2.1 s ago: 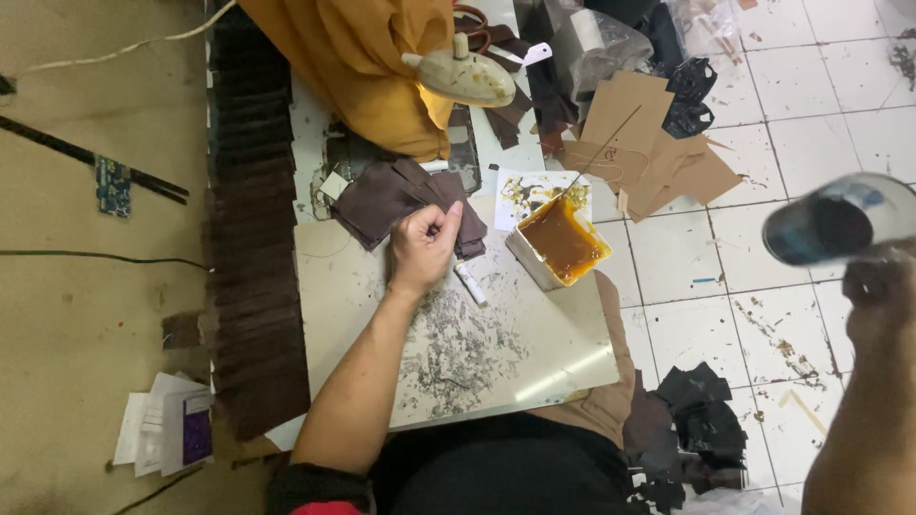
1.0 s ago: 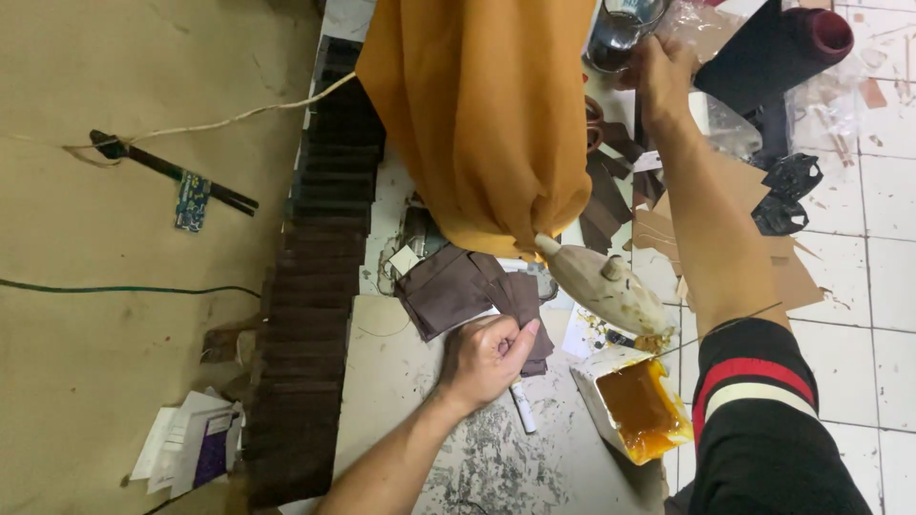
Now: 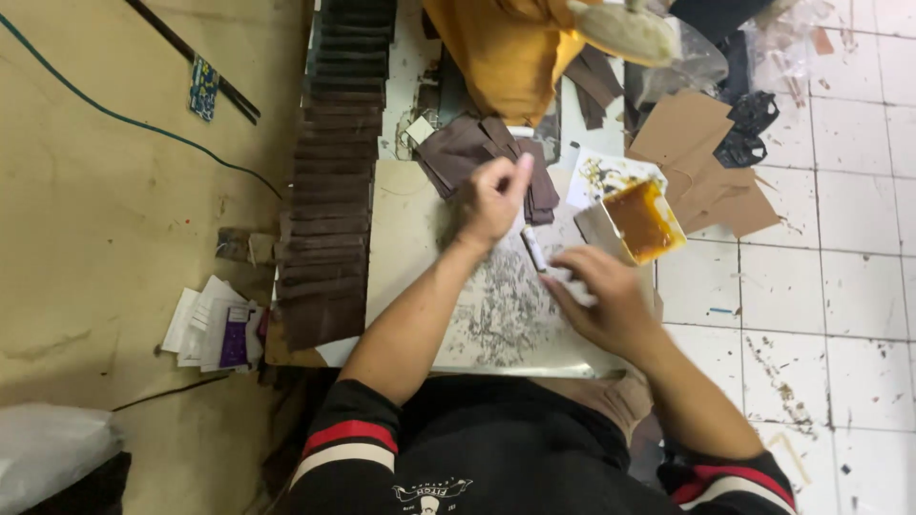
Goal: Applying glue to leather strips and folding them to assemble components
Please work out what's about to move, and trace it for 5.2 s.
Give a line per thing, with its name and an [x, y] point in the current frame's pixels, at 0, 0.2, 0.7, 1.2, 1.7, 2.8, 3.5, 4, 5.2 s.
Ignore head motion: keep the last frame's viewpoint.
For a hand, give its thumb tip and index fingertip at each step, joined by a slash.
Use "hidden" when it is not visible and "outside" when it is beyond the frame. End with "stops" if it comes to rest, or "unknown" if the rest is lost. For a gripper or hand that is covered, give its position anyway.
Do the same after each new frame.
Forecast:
white glue applicator stick: [534, 250] [528, 237] [573, 272] [590, 289] [590, 292] [596, 296] [591, 302] [588, 297] [659, 218]
stack of narrow brown leather strips: [534, 175] [534, 175] [531, 184] [525, 192] [549, 190] [415, 240] [413, 243] [417, 209] [417, 209]
left hand: [529, 165]/[515, 194] [482, 158]/[484, 185] [518, 192]/[546, 177] [551, 188]/[545, 187] [546, 180]/[543, 178] [410, 221]/[397, 188] [403, 208]/[398, 196] [509, 255]/[515, 235] [516, 240]/[520, 232]
right hand: [554, 277]/[555, 260] [518, 261]/[534, 249] [570, 285]/[571, 266] [594, 300]/[599, 283] [596, 303]/[600, 287] [590, 303]/[604, 287] [597, 305]/[619, 278] [595, 308]/[632, 277] [665, 212]/[671, 201]

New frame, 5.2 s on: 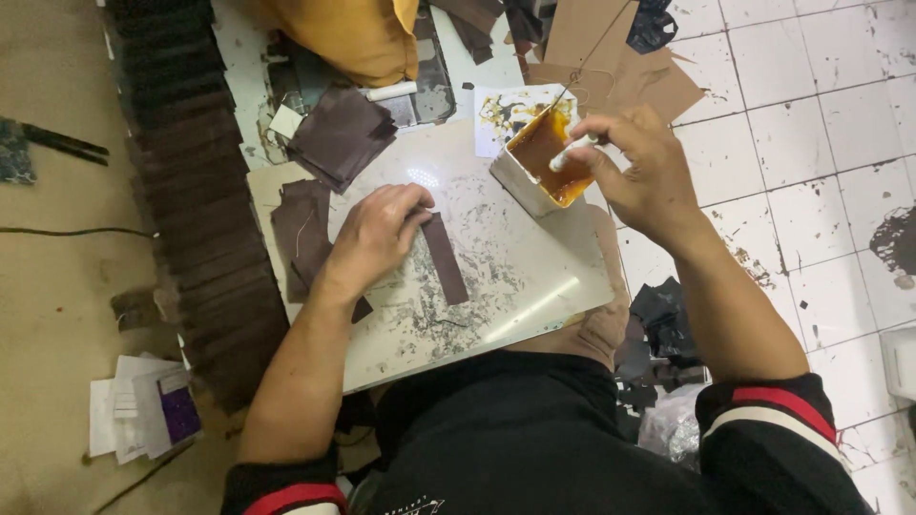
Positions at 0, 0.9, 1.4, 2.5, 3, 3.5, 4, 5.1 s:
white glue applicator stick: [571, 152] [566, 154] [590, 174] [436, 209] [450, 266] [480, 264] [429, 215] [472, 288]
left hand: [431, 220]/[432, 211] [413, 219]/[409, 199] [413, 223]/[407, 204] [418, 246]/[412, 224] [424, 242]/[414, 223] [423, 243]/[414, 224] [419, 246]/[412, 227] [422, 231]/[413, 224]
right hand: [572, 148]/[575, 135] [566, 151]/[564, 138] [586, 171]/[580, 156] [434, 205]/[431, 191] [450, 265]/[448, 250] [477, 269]/[471, 255] [429, 212]/[432, 201] [474, 292]/[473, 280]

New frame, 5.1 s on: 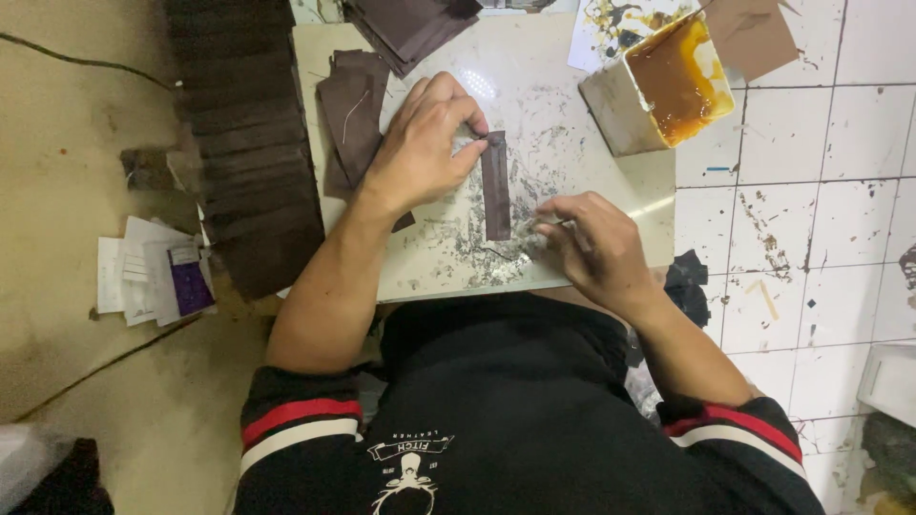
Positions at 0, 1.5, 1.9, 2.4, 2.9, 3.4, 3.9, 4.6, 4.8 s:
white glue applicator stick: [540, 222] [620, 170] [620, 169] [622, 170] [625, 170] [600, 172] [587, 177] [579, 157] [583, 151]
single narrow brown leather strip: [495, 186] [499, 224] stops
wide brown fabric rectangle: hidden hidden hidden hidden outside [540, 258] [511, 256] [504, 238] [505, 235]
left hand: [487, 146]/[478, 135] [455, 37]/[446, 33] outside/[410, 1] outside [407, 7]/[407, 10] [498, 282]/[514, 285] [474, 267]/[472, 280] [467, 251]/[457, 269] [469, 251]/[459, 270]
right hand: [541, 228]/[543, 213] [612, 211]/[607, 184] [608, 211]/[609, 186] [610, 211]/[610, 185] [610, 212]/[614, 185] [559, 271]/[610, 185] [551, 246]/[588, 184] [542, 227]/[575, 168] [546, 226]/[579, 162]

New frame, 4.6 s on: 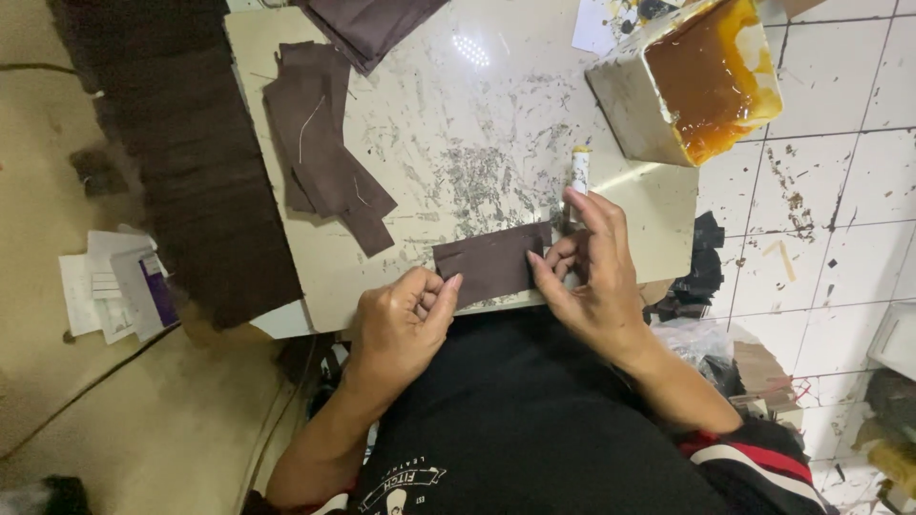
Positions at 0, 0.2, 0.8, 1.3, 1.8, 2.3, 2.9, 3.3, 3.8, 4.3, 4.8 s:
white glue applicator stick: [580, 176] [585, 168] [594, 161] [591, 165] [573, 173] [569, 177] [567, 180] [569, 179] [599, 175] [581, 179] [570, 181]
wide brown fabric rectangle: [492, 269] [493, 266] [486, 267] [486, 269] [485, 271] [485, 271] [484, 271] [485, 273] [476, 279] [476, 278] [491, 274]
left hand: [451, 283]/[441, 303] [453, 283]/[443, 304] [443, 279]/[435, 304] [441, 280]/[435, 306] [442, 280]/[438, 303] [446, 281]/[441, 305] [442, 276]/[438, 300] [428, 277]/[420, 294] [539, 310]/[540, 280] [551, 309]/[535, 277] [539, 311]/[527, 279]
right hand: [536, 255]/[574, 191] [541, 252]/[580, 184] [526, 244]/[583, 178] [528, 249]/[580, 185] [529, 248]/[564, 194] [528, 248]/[562, 197] [527, 254]/[558, 206] [531, 252]/[563, 204] [575, 234]/[598, 195] [557, 241]/[576, 199] [537, 247]/[563, 201]

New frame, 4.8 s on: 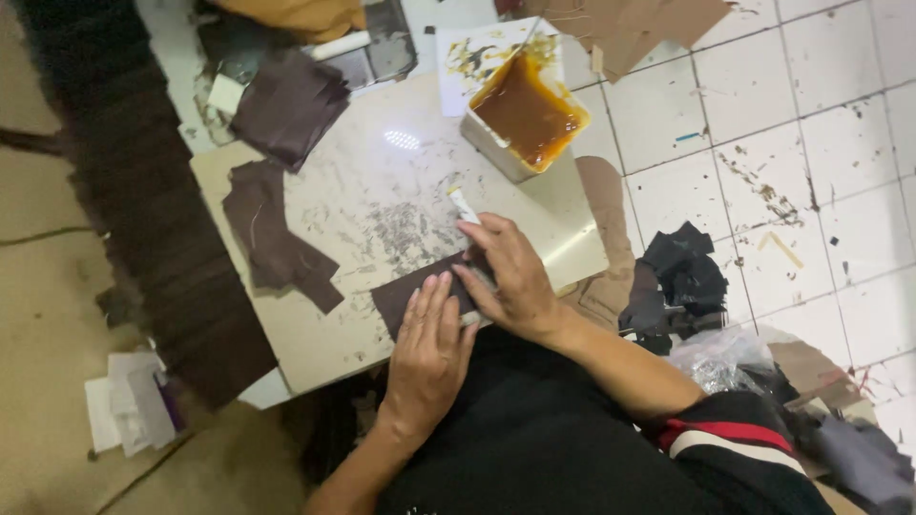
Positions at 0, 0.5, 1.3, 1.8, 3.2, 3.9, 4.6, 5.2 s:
white glue applicator stick: [464, 207] [460, 219] [479, 221] [639, 149] [495, 231] [401, 187] [435, 270] [404, 193]
single narrow brown leather strip: [421, 276] [424, 279] [443, 272] [447, 265] [430, 245] stops
wide brown fabric rectangle: [424, 298] [431, 299] [447, 298] [451, 293] [408, 254] stops
left hand: [477, 322]/[457, 295] [462, 331]/[445, 303] [393, 331]/[370, 309] [423, 299]/[407, 274] [402, 229]/[387, 199] [400, 235]/[387, 209] stops
right hand: [458, 267]/[460, 224] [456, 272]/[456, 233] [473, 268]/[474, 238] [630, 158]/[629, 137] [499, 230]/[473, 193] [404, 182]/[395, 164] [437, 274]/[422, 256] [413, 194]/[398, 175]

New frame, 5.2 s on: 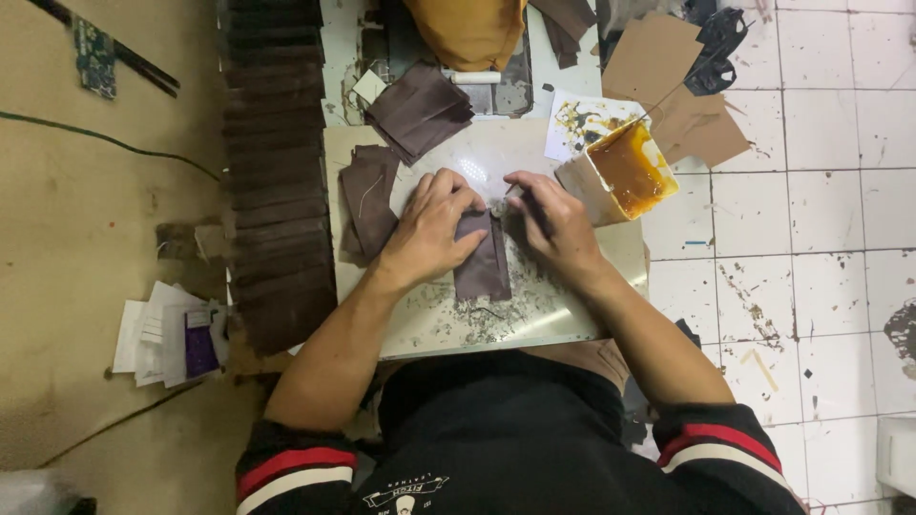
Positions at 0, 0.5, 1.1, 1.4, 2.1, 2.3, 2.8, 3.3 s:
white glue applicator stick: [507, 199] [505, 207] [514, 248] [511, 269] [516, 271] [529, 274] [527, 207] [538, 189]
right hand: [513, 202]/[508, 182] [508, 207]/[504, 188] [516, 249]/[512, 229] [512, 270]/[504, 250] [517, 275]/[514, 256] [526, 277]/[523, 260] [542, 212]/[546, 202] [549, 219]/[539, 199]

